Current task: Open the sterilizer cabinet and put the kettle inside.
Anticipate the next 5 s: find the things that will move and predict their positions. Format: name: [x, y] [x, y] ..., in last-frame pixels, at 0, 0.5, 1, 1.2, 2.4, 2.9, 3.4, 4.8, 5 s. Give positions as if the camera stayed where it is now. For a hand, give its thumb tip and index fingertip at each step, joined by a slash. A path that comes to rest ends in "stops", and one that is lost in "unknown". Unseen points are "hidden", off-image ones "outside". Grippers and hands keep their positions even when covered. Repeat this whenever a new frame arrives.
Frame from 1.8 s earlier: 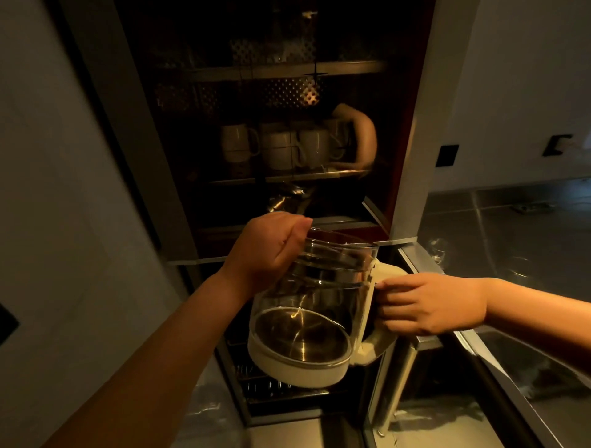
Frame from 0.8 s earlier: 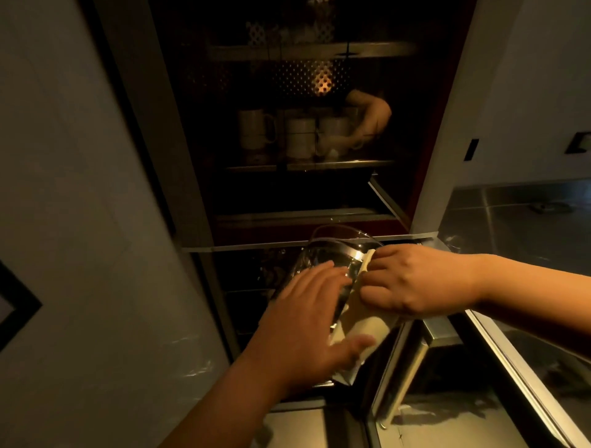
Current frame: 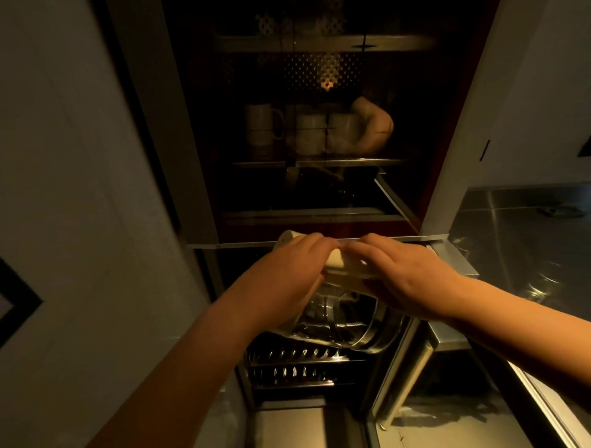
glass kettle with cream handle: [337, 297] [314, 323] [296, 298] [297, 298] [293, 278] [290, 275] [282, 268] [291, 265] [292, 265]
left hand: [332, 265]/[349, 234] [309, 293]/[340, 269] [317, 308]/[335, 293] [318, 305]/[336, 293] [311, 293]/[323, 287] [306, 283]/[317, 277] [285, 329]/[292, 283] [303, 309]/[303, 272] [306, 306]/[306, 273]
right hand: [360, 285]/[341, 240] [328, 304]/[333, 268] [321, 315]/[328, 295] [320, 319]/[327, 297] [309, 302]/[312, 290] [300, 313]/[307, 283] [288, 287]/[298, 271] [302, 302]/[306, 274] [301, 303]/[308, 276]

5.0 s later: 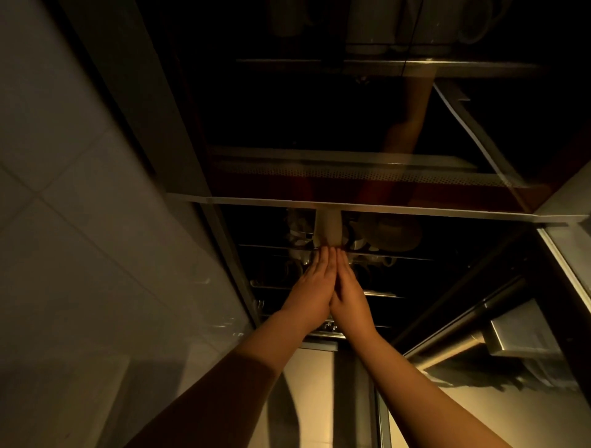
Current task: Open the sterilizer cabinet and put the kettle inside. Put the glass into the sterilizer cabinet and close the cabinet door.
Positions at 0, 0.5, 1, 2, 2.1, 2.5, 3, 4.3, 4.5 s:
glass kettle with cream handle: [317, 231] [305, 235] stops
short rounded drinking glass: hidden hidden hidden hidden hidden [571, 226] outside outside outside
left hand: [330, 285]/[335, 243] [328, 285]/[335, 244] [366, 282]/[374, 238] outside outside [582, 236]/[573, 201] outside outside outside
right hand: [324, 280]/[337, 246] [329, 276]/[336, 246] [361, 288]/[356, 246] outside outside outside outside outside outside

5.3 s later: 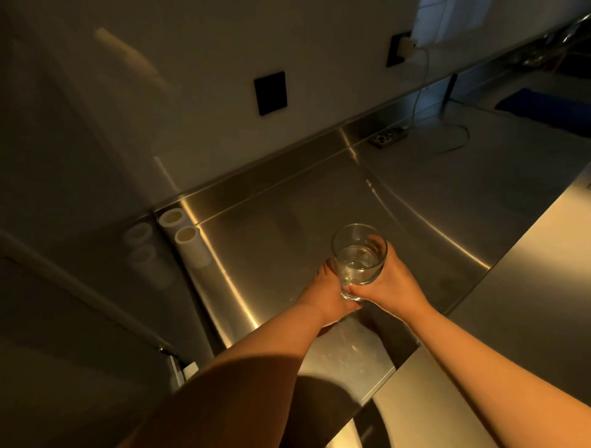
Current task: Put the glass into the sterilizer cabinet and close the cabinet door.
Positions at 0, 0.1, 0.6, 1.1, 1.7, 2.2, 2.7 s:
tall ridged drinking glass: [358, 253] [367, 241] [342, 376] hidden hidden hidden hidden
short rounded drinking glass: [351, 284] [358, 274] [319, 405] hidden hidden hidden hidden
left hand: [365, 305]/[348, 262] [375, 297]/[354, 250] [243, 354]/[352, 327] unknown
right hand: [341, 290]/[363, 237] [346, 282]/[369, 224] outside/[306, 249] unknown

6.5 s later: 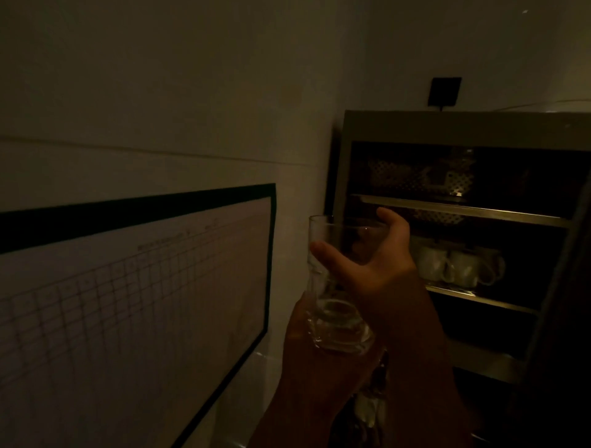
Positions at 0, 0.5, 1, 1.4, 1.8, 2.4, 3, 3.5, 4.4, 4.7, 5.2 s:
tall ridged drinking glass: [344, 268] [402, 267] [493, 235] [582, 202] [539, 193] [557, 186] [543, 183] [575, 186] [565, 184] [563, 185] [558, 189]
short rounded drinking glass: hidden hidden [431, 314] [413, 257] [417, 233] [430, 187] [438, 171] [427, 168] [408, 174] stops
right hand: [314, 249]/[375, 195] [360, 275]/[401, 246] [465, 254]/[495, 203] outside/[566, 180] [548, 206]/[542, 186] [560, 194]/[583, 176] [527, 197]/[585, 169] [542, 195]/outside [550, 186]/[585, 168] [546, 187]/[582, 173] [546, 193]/[576, 177]

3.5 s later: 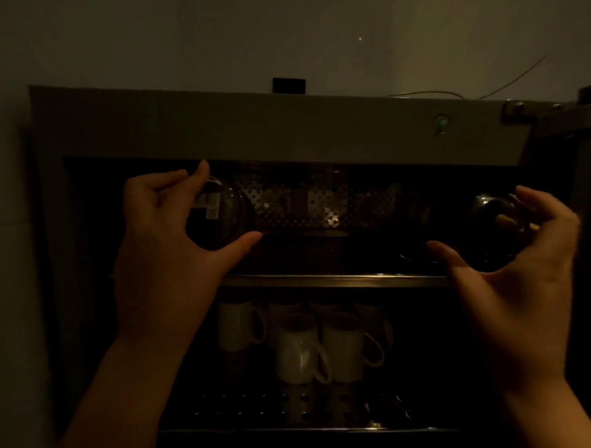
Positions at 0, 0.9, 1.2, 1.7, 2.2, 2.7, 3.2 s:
tall ridged drinking glass: [480, 231] [453, 221] [447, 220] [441, 226] [462, 248] stops
short rounded drinking glass: [218, 212] [210, 221] [215, 219] [218, 225] [207, 247] stops
left hand: [262, 238]/[207, 165] [241, 226]/[209, 205] [248, 217]/[213, 212] [245, 223]/[217, 219] [266, 305]/[234, 248] outside/[303, 354] unknown
right hand: [429, 247]/[511, 185] [431, 223]/[472, 192] [424, 223]/[464, 198] [426, 233]/[457, 205] [450, 306]/[479, 248] unknown

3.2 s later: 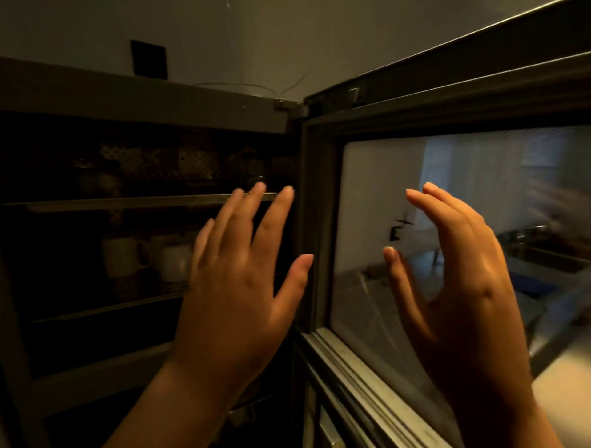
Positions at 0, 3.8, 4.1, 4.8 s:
sterilizer door with red control panel: [462, 231] [180, 225] [169, 221] [174, 255]
right hand: [389, 250]/[411, 190] [142, 244]/[124, 206] [138, 244]/[120, 207] [365, 403]/[343, 359]

